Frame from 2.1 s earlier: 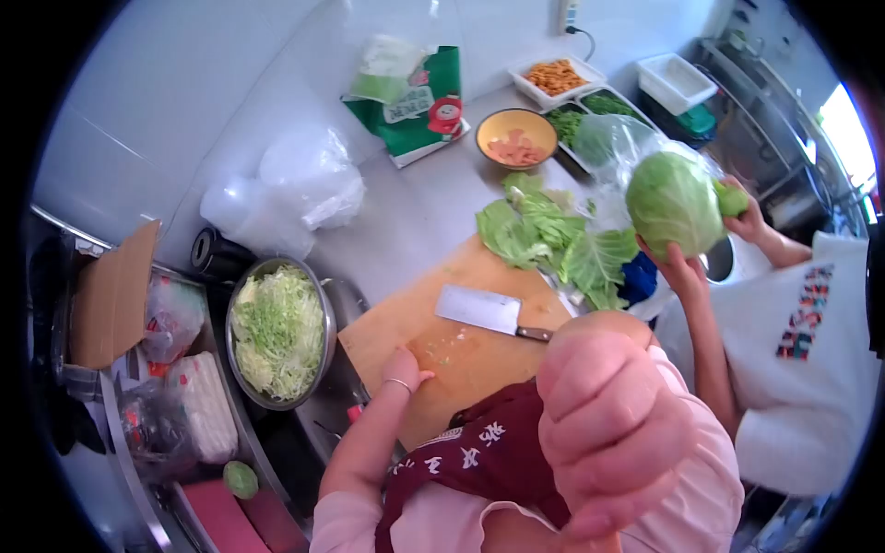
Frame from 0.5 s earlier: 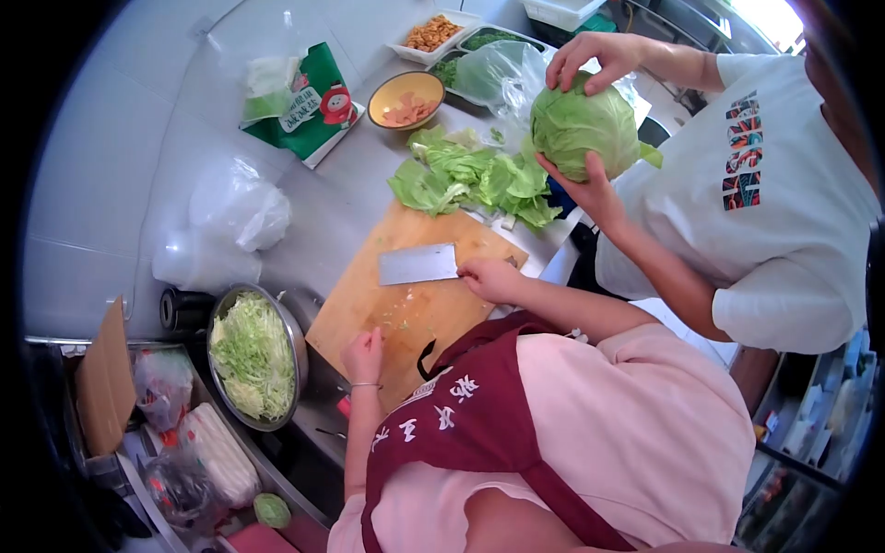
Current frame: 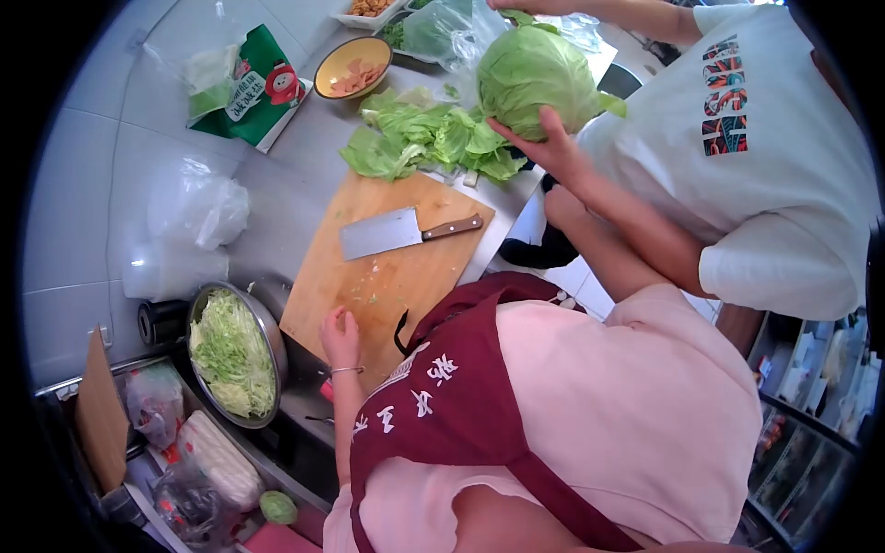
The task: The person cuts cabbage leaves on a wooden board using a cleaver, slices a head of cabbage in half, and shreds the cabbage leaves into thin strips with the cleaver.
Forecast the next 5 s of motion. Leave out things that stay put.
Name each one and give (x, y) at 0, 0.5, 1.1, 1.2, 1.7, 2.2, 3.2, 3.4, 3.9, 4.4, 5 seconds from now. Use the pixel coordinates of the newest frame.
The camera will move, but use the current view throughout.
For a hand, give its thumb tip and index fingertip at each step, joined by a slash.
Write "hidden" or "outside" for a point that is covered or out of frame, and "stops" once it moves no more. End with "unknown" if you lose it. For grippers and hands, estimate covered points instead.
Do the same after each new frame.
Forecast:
left hand: (349, 315)/(342, 310) (350, 315)/(344, 311) (347, 323)/(329, 320) (355, 325)/(336, 320) (359, 329)/(331, 316) stops
right hand: (548, 190)/(538, 179) (534, 225)/(529, 220) (481, 223)/(486, 219) (460, 234)/(462, 222) (455, 238)/(447, 223) (455, 238)/(447, 221) (455, 238)/(448, 221) (456, 239)/(448, 220) (456, 239)/(447, 220) (455, 239)/(447, 220) (473, 212)/(464, 191)

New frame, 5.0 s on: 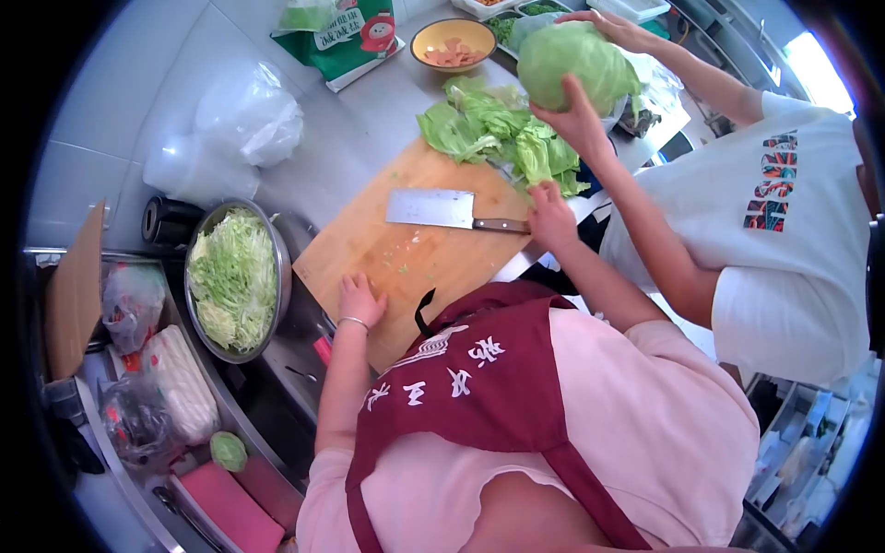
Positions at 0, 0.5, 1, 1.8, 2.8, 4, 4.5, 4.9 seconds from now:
cleaver with wooden handle: (442, 210) (442, 210) (442, 210) (437, 207) (427, 205) (412, 211) (376, 238) (377, 232)
green cabbage leaf: (542, 160) (526, 178) (344, 257) (374, 270) (380, 278) (390, 262) (393, 248) (392, 245)
left hand: (384, 296)/(360, 273) (383, 296)/(360, 273) (325, 279)/(332, 256) (372, 293)/(371, 292) (383, 310)/(368, 288) (378, 275)/(364, 270) (392, 274)/(391, 260) (394, 269)/(392, 261)
right hand: (533, 214)/(531, 192) (532, 192)/(542, 181) (404, 256)/(397, 246) (494, 233)/(487, 218) (467, 234)/(470, 218) (450, 234)/(457, 231) (418, 242)/(419, 238) (418, 234)/(419, 230)

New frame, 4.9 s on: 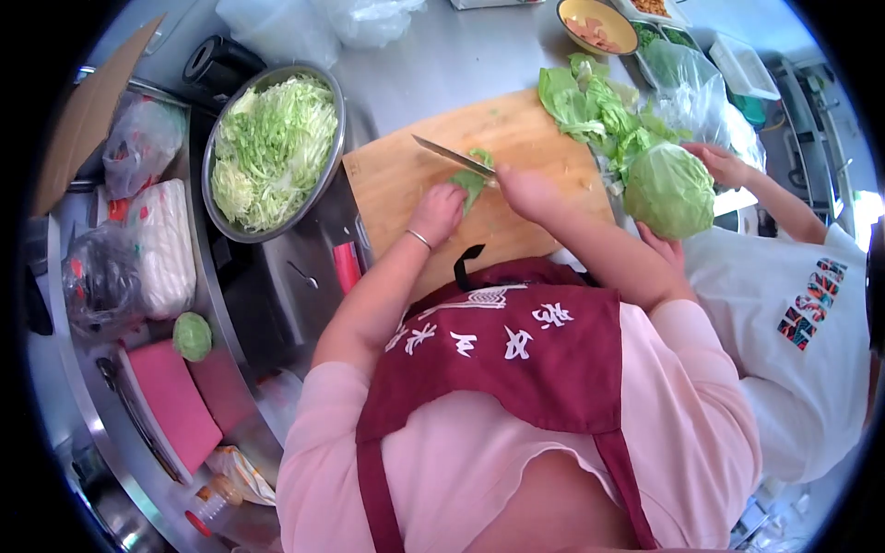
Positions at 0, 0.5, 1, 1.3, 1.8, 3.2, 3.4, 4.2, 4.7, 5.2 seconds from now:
cleaver with wooden handle: (460, 160) (457, 167) (444, 164) (457, 161) (442, 174) (440, 176) (446, 184) (441, 183) (444, 193) (448, 201)
left hand: (462, 205)/(464, 196) (465, 200)/(464, 193) (464, 202)/(461, 197) (463, 205)/(461, 199) (455, 214)/(454, 208) stops
right hand: (509, 183)/(509, 180) (504, 191)/(501, 186) (494, 194)/(494, 188) (503, 191)/(503, 187) (490, 208)/(490, 200) (490, 207)/(486, 197) (489, 211)/(489, 205) (491, 214)/(488, 206) (489, 223)/(484, 211) (489, 230)/(489, 224)

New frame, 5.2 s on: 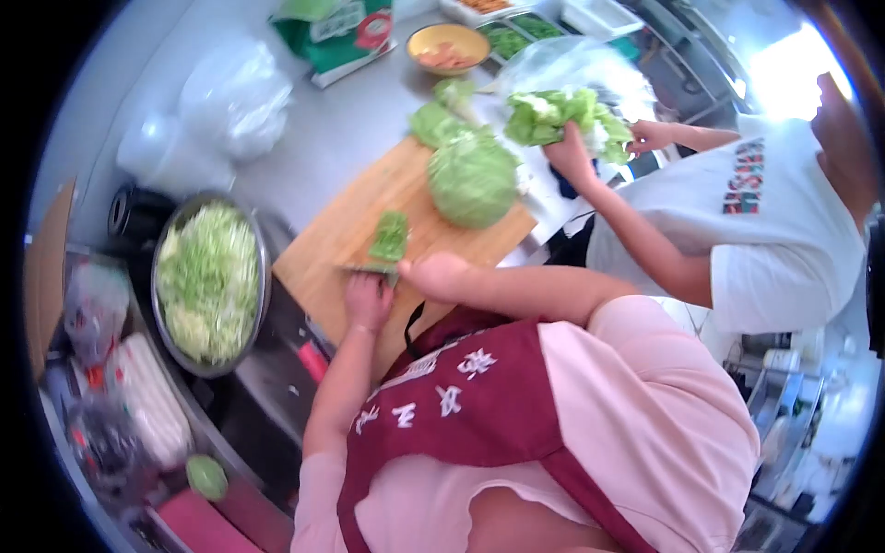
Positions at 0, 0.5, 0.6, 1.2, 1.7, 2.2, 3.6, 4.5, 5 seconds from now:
cleaver with wooden handle: (373, 270) (376, 265) (375, 265) (367, 260) (363, 267) (350, 273) (358, 269) (346, 288) (347, 292)
green cabbage leaf: (389, 243) (393, 242) (394, 242) (383, 252) (380, 257) stops
left hand: (387, 283)/(382, 277) (392, 295)/(385, 279) (393, 302)/(386, 283) (389, 305)/(379, 290) (387, 307)/(375, 294) (388, 308)/(374, 297) (375, 310)/(372, 303) (376, 309)/(372, 302) (369, 313)/(369, 302)
right hand: (420, 279)/(418, 273) (417, 278)/(416, 272) (417, 279)/(416, 274) (420, 268)/(416, 261) (416, 273)/(412, 267) (416, 286)/(368, 265) (412, 286)/(374, 261) (410, 299)/(368, 280) (415, 303)/(368, 284)

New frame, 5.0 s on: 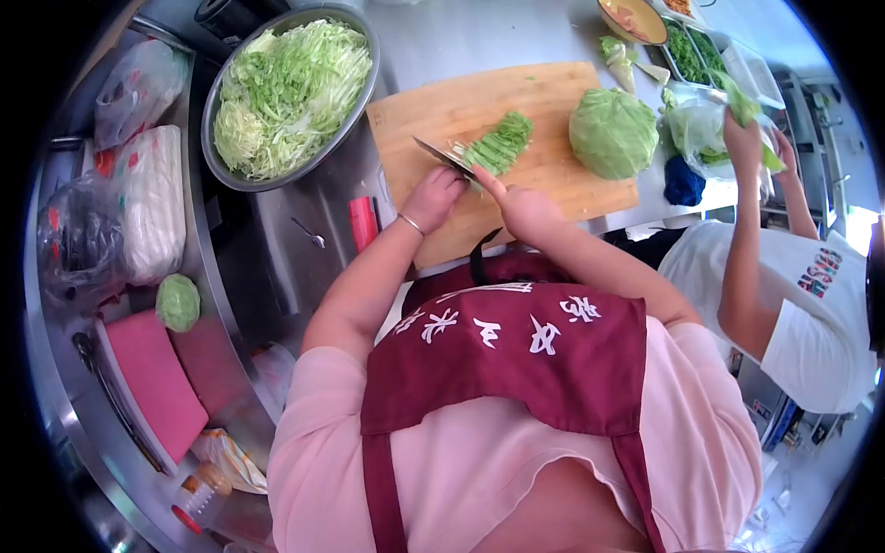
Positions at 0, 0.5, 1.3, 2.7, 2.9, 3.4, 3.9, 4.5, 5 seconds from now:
cleaver with wooden handle: (451, 162) (452, 162) (558, 125) (572, 120) (619, 106) (719, 119) (654, 104) (603, 105) (599, 91)
green cabbage leaf: (496, 147) (497, 145) (507, 146) (320, 97) (314, 79) (314, 79) hidden hidden hidden
large head of cabbage: (613, 133) (613, 133) (613, 133) (613, 133) (613, 133) (608, 134) (527, 135) (526, 129) (540, 119)
left hand: (457, 195)/(465, 185) (455, 195)/(460, 186) (477, 172)/(512, 123) (312, 93)/(287, 61) (358, 59)/(353, 55) (646, 161)/(668, 130) (529, 171)/(516, 119) (540, 164)/(516, 88) (539, 158)/(548, 105)
right hand: (513, 210)/(479, 165) (510, 207)/(480, 165) (580, 179)/(591, 138) (601, 172)/(601, 135) (640, 167)/(647, 137) (713, 166)/(722, 149) (668, 153)/(673, 132) (628, 147)/(627, 126) (644, 146)/(648, 137)

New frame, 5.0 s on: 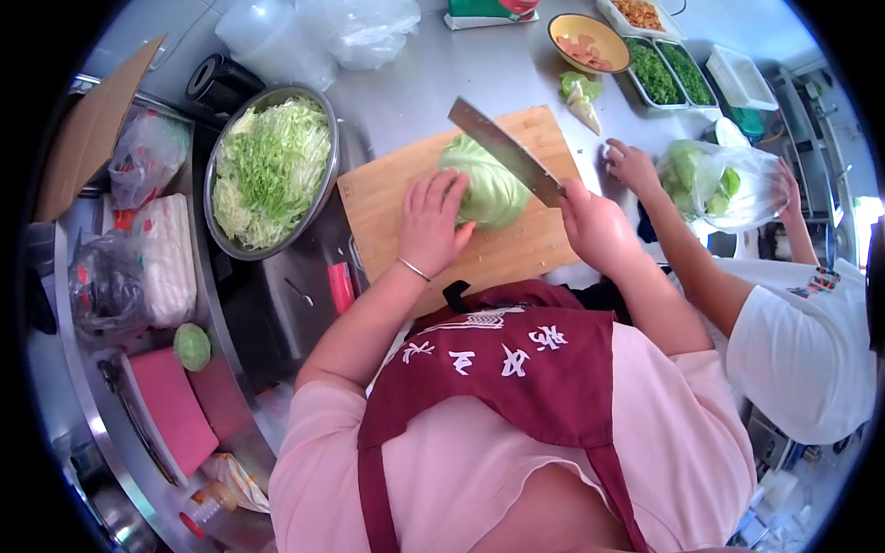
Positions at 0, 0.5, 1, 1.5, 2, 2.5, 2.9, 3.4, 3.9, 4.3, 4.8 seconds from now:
cleaver with wooden handle: (512, 156) (539, 117) (518, 150) (467, 159) (422, 146) (422, 154) (412, 195) (410, 193) (419, 189) (431, 196) (428, 181)
large head of cabbage: (484, 181) (481, 169) (416, 179) (420, 187) (439, 197) (436, 205) stops
left hand: (469, 227)/(466, 178) (501, 212)/(497, 156) (402, 207)/(356, 168) (395, 225)/(370, 193) (423, 231)/(434, 243) (415, 236)/(403, 213) (414, 237)/(399, 216) (380, 147)/(373, 112) (410, 156)/(415, 129) (411, 161)/(414, 144) (402, 142)/(407, 138)
right hand: (564, 204)/(569, 194) (574, 163)/(580, 153) (550, 181)/(552, 174) (504, 183)/(508, 181) (479, 167)/(477, 161) (476, 178)/(488, 174) (490, 218)/(490, 207) (486, 209)/(483, 200) (477, 207)/(475, 200) (512, 220)/(508, 209) (517, 213)/(515, 205)

